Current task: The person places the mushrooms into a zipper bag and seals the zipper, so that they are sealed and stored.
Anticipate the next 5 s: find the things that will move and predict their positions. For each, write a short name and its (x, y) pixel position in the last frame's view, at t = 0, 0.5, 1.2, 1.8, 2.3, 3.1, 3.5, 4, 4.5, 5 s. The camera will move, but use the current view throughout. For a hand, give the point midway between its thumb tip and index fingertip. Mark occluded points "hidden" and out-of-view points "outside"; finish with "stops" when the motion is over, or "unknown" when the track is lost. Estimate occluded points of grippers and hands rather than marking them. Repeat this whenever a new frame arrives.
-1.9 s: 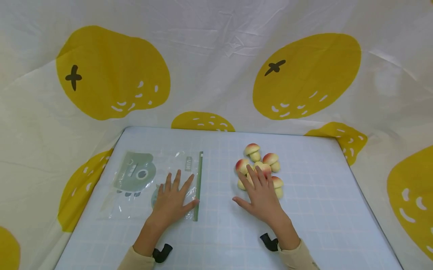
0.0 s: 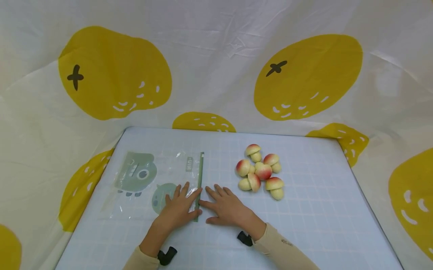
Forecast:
left hand: (200, 201) (195, 200) (182, 197) stops

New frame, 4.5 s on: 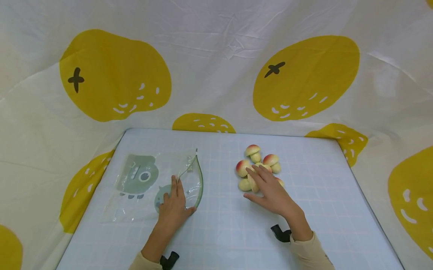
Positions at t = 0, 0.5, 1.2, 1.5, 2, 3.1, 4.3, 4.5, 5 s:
cream toy mushroom with red-tinted cap: (280, 184) (280, 184) (275, 188) (275, 188) (276, 187) (268, 177) (240, 171) (235, 171) (225, 171)
right hand: (246, 184) (271, 179) (276, 183) (276, 184) (278, 183) (271, 174) (241, 169) (237, 169) (225, 169)

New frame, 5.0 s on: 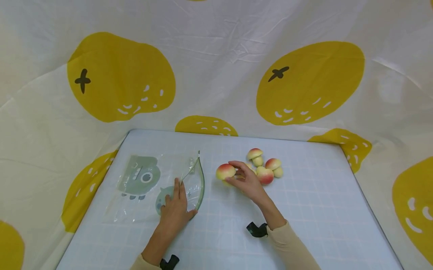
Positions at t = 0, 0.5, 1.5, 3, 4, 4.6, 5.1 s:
cream toy mushroom with red-tinted cap: (227, 174) (217, 176) (199, 177) (175, 166) (169, 166) stops
right hand: (227, 172) (217, 174) (196, 175) (184, 171) (185, 172) (200, 175) (213, 177)

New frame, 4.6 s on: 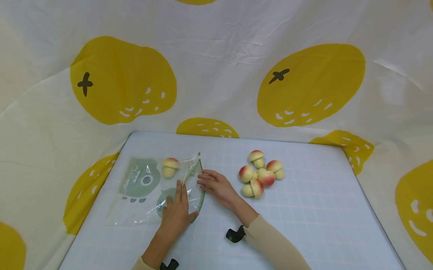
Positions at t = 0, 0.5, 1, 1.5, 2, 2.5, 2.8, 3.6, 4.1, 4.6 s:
right hand: (201, 177) (214, 179) (226, 181) (250, 172) (274, 163) (287, 158) (285, 161) (279, 168) stops

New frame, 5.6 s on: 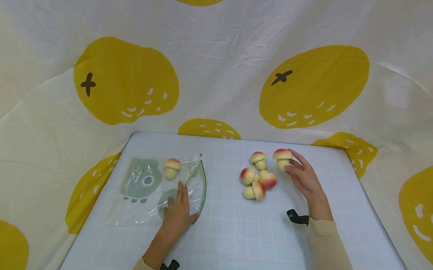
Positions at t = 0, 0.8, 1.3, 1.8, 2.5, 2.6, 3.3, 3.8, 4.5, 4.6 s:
cream toy mushroom with red-tinted cap: (283, 159) (263, 159) (244, 163) (227, 169) (212, 177) (209, 179) (200, 181) (197, 179) (188, 173) (187, 173)
right hand: (288, 159) (268, 159) (246, 162) (230, 169) (213, 176) (211, 178) (199, 181) (197, 179) stops

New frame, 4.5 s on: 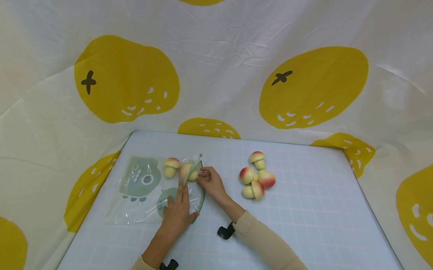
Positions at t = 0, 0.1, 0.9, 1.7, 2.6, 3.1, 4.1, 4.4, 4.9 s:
cream toy mushroom with red-tinted cap: (188, 172) (187, 172) (171, 173) stops
right hand: (197, 175) (196, 175) (186, 177) (193, 177) (210, 180) (228, 177) (273, 166) (276, 167) (272, 174)

